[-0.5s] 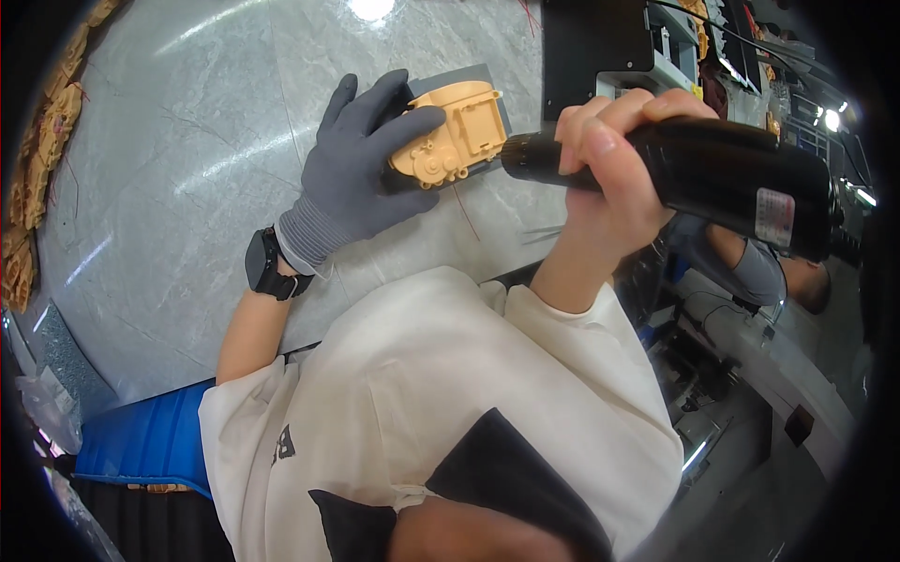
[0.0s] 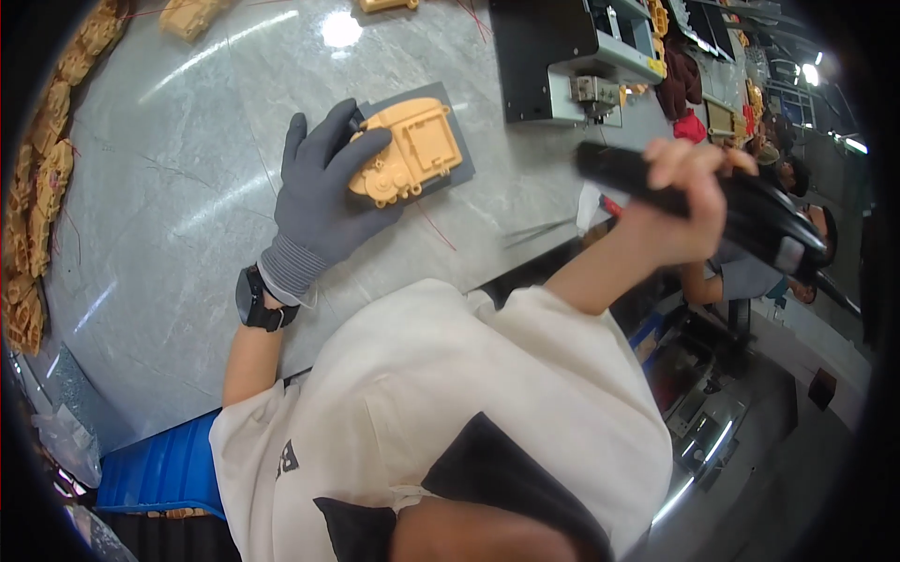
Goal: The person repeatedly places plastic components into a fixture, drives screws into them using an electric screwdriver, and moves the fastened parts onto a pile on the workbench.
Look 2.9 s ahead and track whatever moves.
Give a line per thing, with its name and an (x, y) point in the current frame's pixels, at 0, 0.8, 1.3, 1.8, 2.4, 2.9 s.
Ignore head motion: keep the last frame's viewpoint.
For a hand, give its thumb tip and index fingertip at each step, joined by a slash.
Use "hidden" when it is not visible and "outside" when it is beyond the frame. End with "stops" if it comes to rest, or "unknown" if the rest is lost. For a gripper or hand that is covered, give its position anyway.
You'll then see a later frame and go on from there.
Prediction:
black electric screwdriver: (703, 201) (677, 207) (700, 112) (627, 258) (566, 184) (575, 178)
left hand: (392, 203)/(385, 128) (403, 192)/(394, 122) (392, 194)/(381, 125) (403, 194)/(390, 126) (408, 198)/(394, 132) (415, 193)/(393, 129)
right hand: (701, 172)/(728, 138) (664, 183)/(716, 124) (689, 81)/(717, 79) (609, 248)/(687, 180) (512, 165)/(568, 78) (531, 158)/(581, 74)

